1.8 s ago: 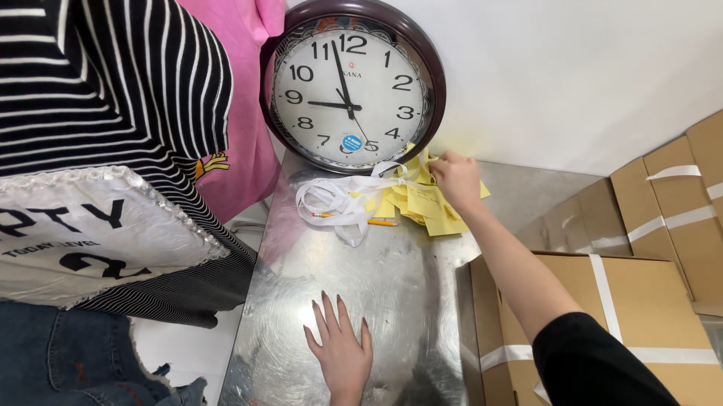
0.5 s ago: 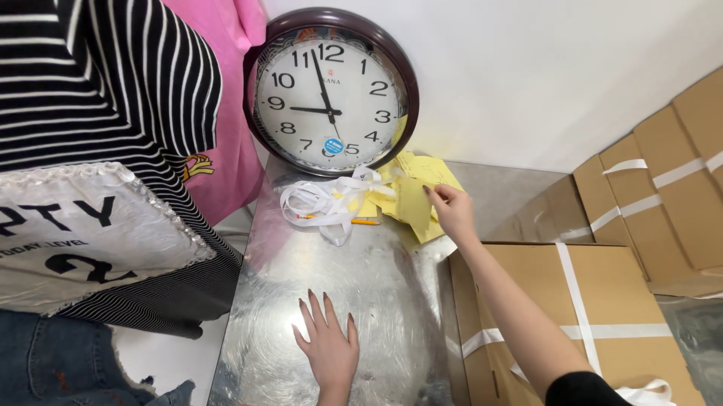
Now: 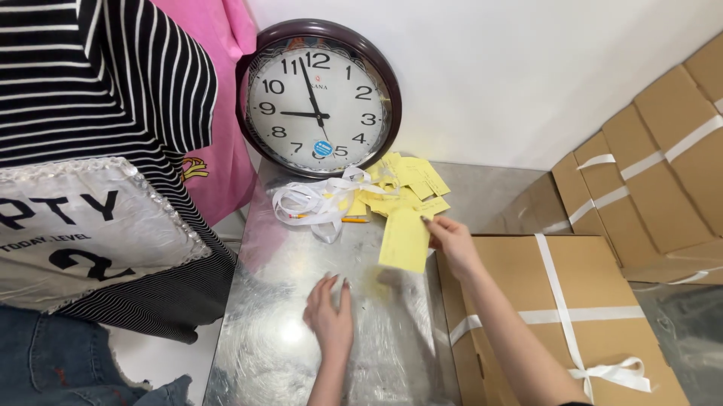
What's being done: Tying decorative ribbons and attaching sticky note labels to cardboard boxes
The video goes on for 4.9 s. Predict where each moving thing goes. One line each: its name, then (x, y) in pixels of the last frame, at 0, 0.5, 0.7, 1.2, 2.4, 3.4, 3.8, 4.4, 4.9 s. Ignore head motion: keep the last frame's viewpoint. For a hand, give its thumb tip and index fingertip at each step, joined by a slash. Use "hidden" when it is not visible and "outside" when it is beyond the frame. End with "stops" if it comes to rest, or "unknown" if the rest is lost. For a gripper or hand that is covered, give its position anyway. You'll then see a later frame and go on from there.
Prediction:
yellow sticky note with handwriting: (404, 240) (393, 276) (399, 296) (394, 306) (394, 353) (521, 352) (524, 357) (527, 356) (530, 361)
left hand: (346, 287)/(340, 279) (375, 285)/(364, 306) (376, 292)/(370, 312) (363, 299)/(369, 306) (368, 338)/(357, 324) (503, 347)/(504, 363) (502, 351)/(494, 373) (512, 360)/(506, 363) (509, 361)/(511, 374)
right hand: (425, 223)/(425, 234) (406, 255)/(405, 256) (400, 270)/(399, 261) (397, 270)/(403, 283) (414, 323)/(416, 336) (565, 385)/(570, 397) (580, 332)/(576, 326) (536, 329)/(543, 321) (537, 325)/(544, 325)

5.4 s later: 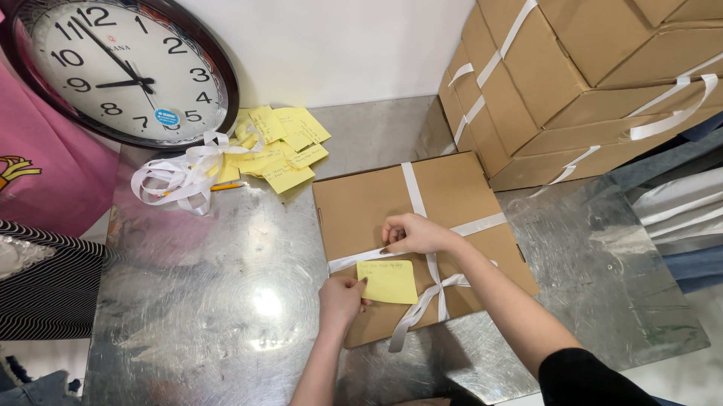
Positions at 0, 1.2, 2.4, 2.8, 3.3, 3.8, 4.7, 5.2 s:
yellow sticky note with handwriting: (386, 282) (409, 277) (385, 261) (384, 259) (381, 254) (381, 251) (383, 243) (380, 257)
left hand: (363, 283)/(365, 289) (385, 273)/(390, 279) (361, 262)/(368, 266) (360, 262)/(366, 265) (366, 259)/(369, 267) (361, 263)/(351, 253) (378, 262)/(370, 233) (375, 259)/(363, 235)
right hand: (389, 253)/(387, 244) (390, 246)/(383, 240) (397, 240)/(389, 234) (402, 246)/(402, 233) (401, 234)/(399, 232) (394, 228)/(400, 231) (381, 257)/(375, 232) (386, 254)/(388, 226)

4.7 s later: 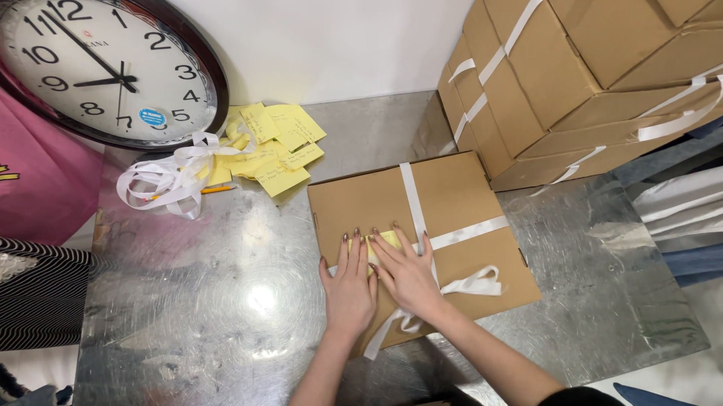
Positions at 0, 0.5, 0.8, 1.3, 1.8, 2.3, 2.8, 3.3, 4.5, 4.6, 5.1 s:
yellow sticky note with handwriting: (378, 248) (582, 255) stops
cardboard box with white ribbon bow: (419, 245) (419, 245) (419, 245) (416, 250) (421, 260) (426, 283) (447, 311) (574, 310) (616, 250) (621, 252) (626, 259)
left hand: (373, 271)/(366, 240) (370, 268)/(358, 243) (366, 271)/(354, 245) (346, 327)/(322, 304) (361, 335)/(342, 310) (365, 365)/(349, 336) (381, 383)/(363, 348) (498, 359)/(461, 320) (582, 310)/(537, 289) (583, 314)/(537, 291) (470, 346)/(444, 329)
right hand: (377, 266)/(370, 240) (381, 263)/(384, 233) (402, 249)/(405, 224) (520, 272)/(541, 250) (517, 282)/(511, 276) (532, 306)/(524, 295) (556, 343)/(544, 336) (689, 361)/(672, 353) (708, 258)/(708, 261) (704, 262)/(717, 259) (611, 313)/(630, 283)

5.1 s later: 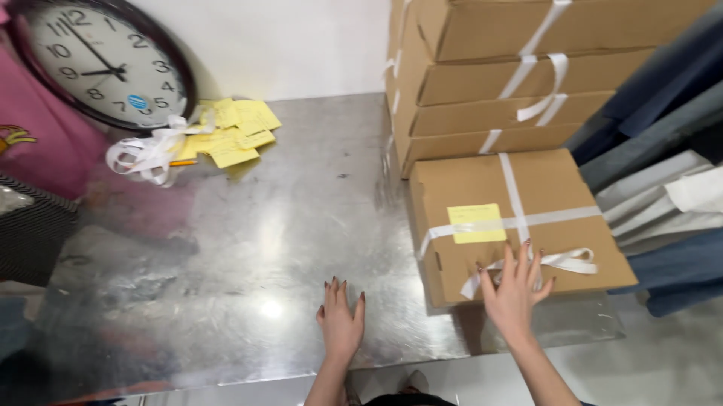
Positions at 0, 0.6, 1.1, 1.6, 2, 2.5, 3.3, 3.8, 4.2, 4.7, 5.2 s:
cardboard box with white ribbon bow: hidden hidden outside outside outside outside outside outside (168, 96) (246, 255) (275, 262)
left hand: (361, 297)/(346, 284) (298, 227)/(290, 213) outside/(352, 1) outside unknown
right hand: (483, 272)/(506, 246) (364, 188)/(380, 158) (602, 25)/outside outside unknown

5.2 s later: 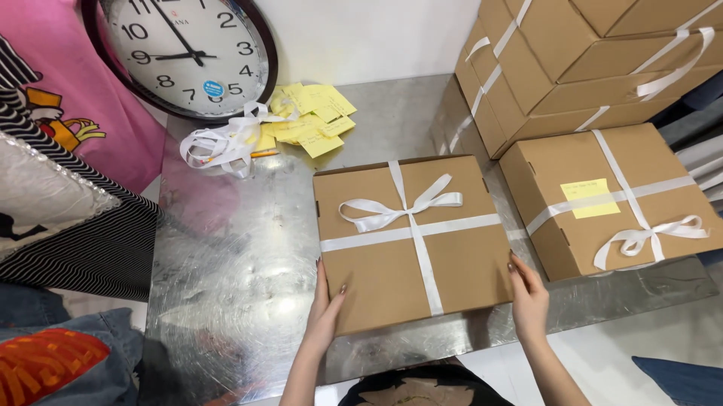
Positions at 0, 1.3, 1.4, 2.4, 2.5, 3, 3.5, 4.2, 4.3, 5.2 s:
cardboard box with white ribbon bow: (411, 241) (426, 181) (428, 179) (424, 170) stops
yellow sticky note with handwriting: (320, 142) (320, 142) (320, 142) (316, 136) (315, 137) (308, 141) (300, 148) (301, 141) (303, 144) (321, 131)
left hand: (341, 290)/(319, 262) (381, 221)/(347, 202) (383, 219)/(349, 200) (311, 141)/(314, 158) (312, 142)/(318, 155) (300, 148)/(306, 156) (289, 155)/(276, 162) (317, 151)/(303, 129) (317, 156)/(306, 135) (329, 135)/(315, 126)
right hand: (513, 271)/(513, 258) (511, 201)/(508, 185) (514, 200)/(507, 181) (358, 186)/(363, 163) stops

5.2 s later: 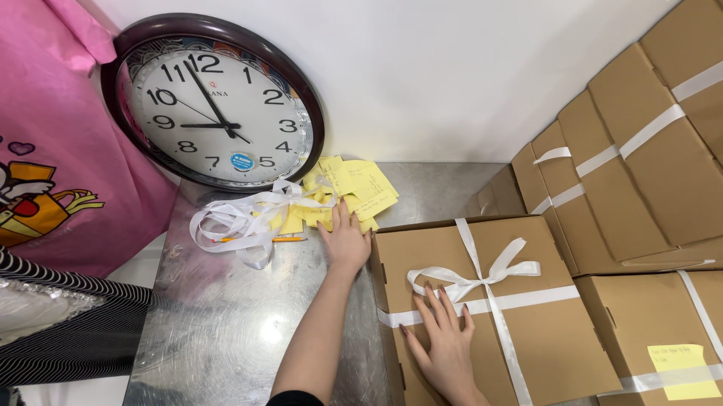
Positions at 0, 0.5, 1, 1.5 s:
left hand: (369, 230)/(353, 214) (322, 261)/(319, 245) (261, 283)/(244, 270) (232, 255)/(234, 255)
right hand: (407, 330)/(414, 299) (412, 333)/(418, 299) (309, 305)/(304, 289) (296, 247)/(298, 242)

